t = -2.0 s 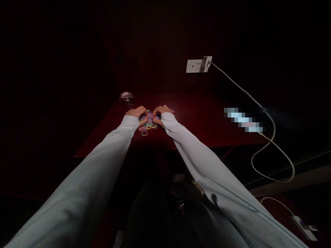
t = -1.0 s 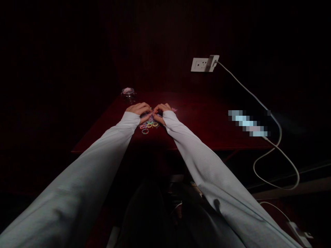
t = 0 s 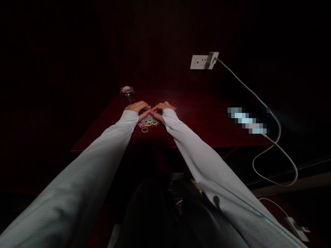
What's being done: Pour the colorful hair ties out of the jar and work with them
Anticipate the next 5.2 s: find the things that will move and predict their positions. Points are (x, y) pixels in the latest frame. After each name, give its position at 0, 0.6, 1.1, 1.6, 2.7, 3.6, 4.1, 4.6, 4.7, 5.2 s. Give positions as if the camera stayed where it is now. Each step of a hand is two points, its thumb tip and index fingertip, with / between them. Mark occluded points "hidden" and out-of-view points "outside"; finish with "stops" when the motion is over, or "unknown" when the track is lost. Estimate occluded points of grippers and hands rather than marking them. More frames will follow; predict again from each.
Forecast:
left hand: (148, 110)/(149, 110) (148, 110)/(149, 111) (148, 109)/(149, 110) (148, 109)/(149, 111) (147, 110)/(148, 108) (139, 106)/(140, 107) (141, 108)/(143, 106) (146, 110)/(147, 109) (147, 111)/(149, 109) (150, 113)/(151, 107)
right hand: (150, 112)/(150, 112) (147, 111)/(150, 111) (147, 109)/(150, 111) (147, 111)/(150, 111) (147, 115)/(148, 115) (150, 110)/(154, 115) (151, 103)/(157, 113) (149, 107)/(154, 114) (148, 107)/(152, 114) (151, 96)/(157, 109)

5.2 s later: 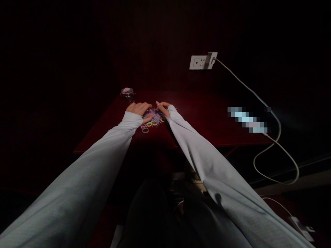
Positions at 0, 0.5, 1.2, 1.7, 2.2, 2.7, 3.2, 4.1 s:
right hand: (152, 97)/(157, 109) (149, 104)/(155, 113) (149, 106)/(154, 113) (149, 108)/(153, 114) (148, 104)/(153, 113) (154, 104)/(154, 110) (154, 113)/(149, 106) (152, 109)/(153, 110)

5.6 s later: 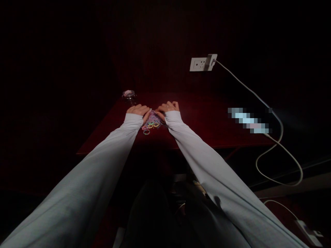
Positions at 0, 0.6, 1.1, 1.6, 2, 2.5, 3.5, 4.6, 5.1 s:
left hand: (149, 110)/(148, 114) (148, 112)/(149, 113) (148, 112)/(148, 113) (147, 111)/(148, 112) (144, 107)/(144, 109) (148, 110)/(145, 110) (147, 110)/(146, 111) (145, 107)/(147, 107) (144, 108)/(143, 108)
right hand: (155, 110)/(156, 112) (179, 104)/(179, 107) (174, 105)/(176, 109) (167, 106)/(168, 108) (161, 109)/(164, 113) unknown

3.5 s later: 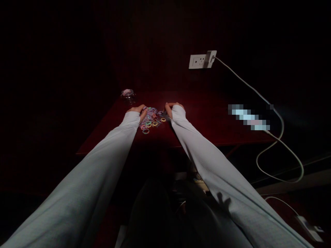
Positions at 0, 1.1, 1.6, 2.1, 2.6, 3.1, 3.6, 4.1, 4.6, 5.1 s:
left hand: (146, 109)/(145, 110) (144, 106)/(147, 106) (143, 107)/(143, 107) (149, 114)/(146, 112) (148, 114)/(146, 111) (145, 111)/(143, 113) (141, 106)/(142, 106) (143, 107)/(144, 107) (141, 106)/(143, 108) (140, 105)/(142, 107)
right hand: (164, 102)/(162, 110) (160, 105)/(161, 115) (159, 106)/(161, 118) (157, 109)/(155, 117) (158, 107)/(158, 114) (161, 110)/(160, 112) (160, 110)/(159, 112) (162, 113)/(159, 108) (163, 112)/(161, 107) (156, 106)/(155, 107)

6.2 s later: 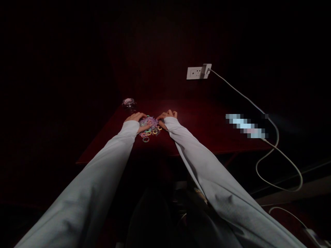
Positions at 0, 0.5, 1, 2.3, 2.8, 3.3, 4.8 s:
left hand: (149, 124)/(147, 118) (147, 120)/(145, 117) (145, 115)/(143, 114) (142, 114)/(143, 114) (143, 116)/(143, 117) (143, 118)/(145, 119) (142, 115)/(144, 118)
right hand: (157, 121)/(155, 120) (157, 117)/(155, 120) (155, 118)/(154, 121) (149, 124)/(148, 122) (150, 123)/(150, 121) (155, 116)/(154, 116) (152, 122)/(154, 124)

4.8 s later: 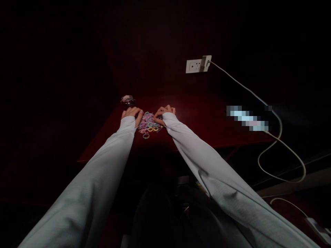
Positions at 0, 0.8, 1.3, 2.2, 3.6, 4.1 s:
left hand: (141, 111)/(143, 115) (148, 117)/(150, 117) (149, 118)/(149, 119) (148, 116)/(148, 117) stops
right hand: (152, 118)/(153, 120) (150, 112)/(151, 114) (152, 110)/(153, 114) (150, 113)/(151, 116) (155, 109)/(156, 111) (160, 107)/(162, 109)

